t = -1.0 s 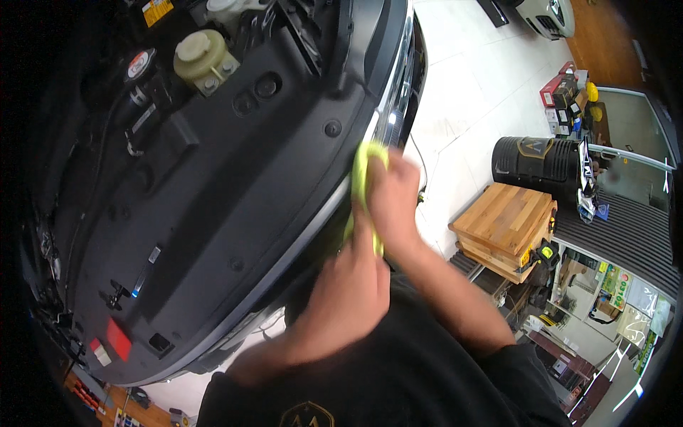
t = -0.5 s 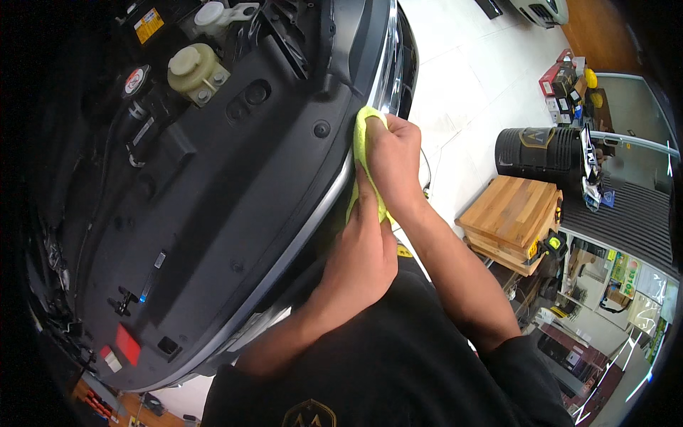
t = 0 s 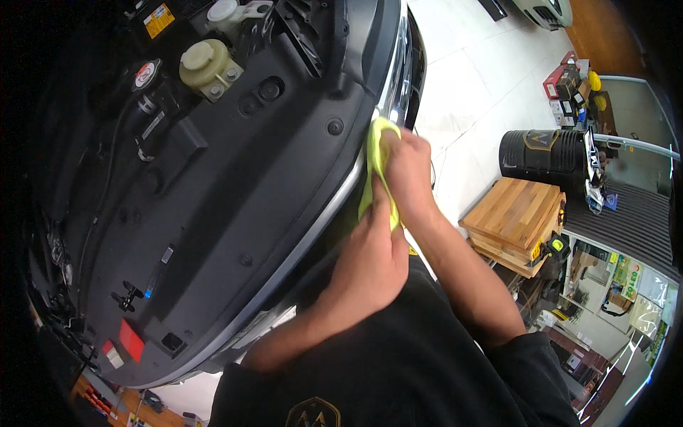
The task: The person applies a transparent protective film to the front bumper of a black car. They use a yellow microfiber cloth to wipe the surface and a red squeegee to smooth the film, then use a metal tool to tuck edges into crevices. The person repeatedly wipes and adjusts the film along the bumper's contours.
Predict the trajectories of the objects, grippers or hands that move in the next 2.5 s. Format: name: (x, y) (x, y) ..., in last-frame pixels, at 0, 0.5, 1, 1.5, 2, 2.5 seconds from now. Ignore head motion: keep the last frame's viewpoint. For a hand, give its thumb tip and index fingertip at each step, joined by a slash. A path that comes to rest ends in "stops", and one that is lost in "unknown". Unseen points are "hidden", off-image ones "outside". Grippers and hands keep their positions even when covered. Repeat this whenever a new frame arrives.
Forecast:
yellow microfiber cloth: (378, 169) (379, 171) (379, 162) (357, 226) (356, 229) (418, 274)
left hand: (400, 229)/(372, 170) (399, 241)/(378, 185) (400, 228)/(377, 169) (372, 295)/(368, 251) (365, 291)/(363, 265) (402, 288)/(376, 271)
right hand: (387, 134)/(376, 152) (384, 135)/(378, 153) (386, 119)/(380, 138) (358, 186)/(351, 204) (358, 183)/(348, 192) (409, 294)/(399, 278)

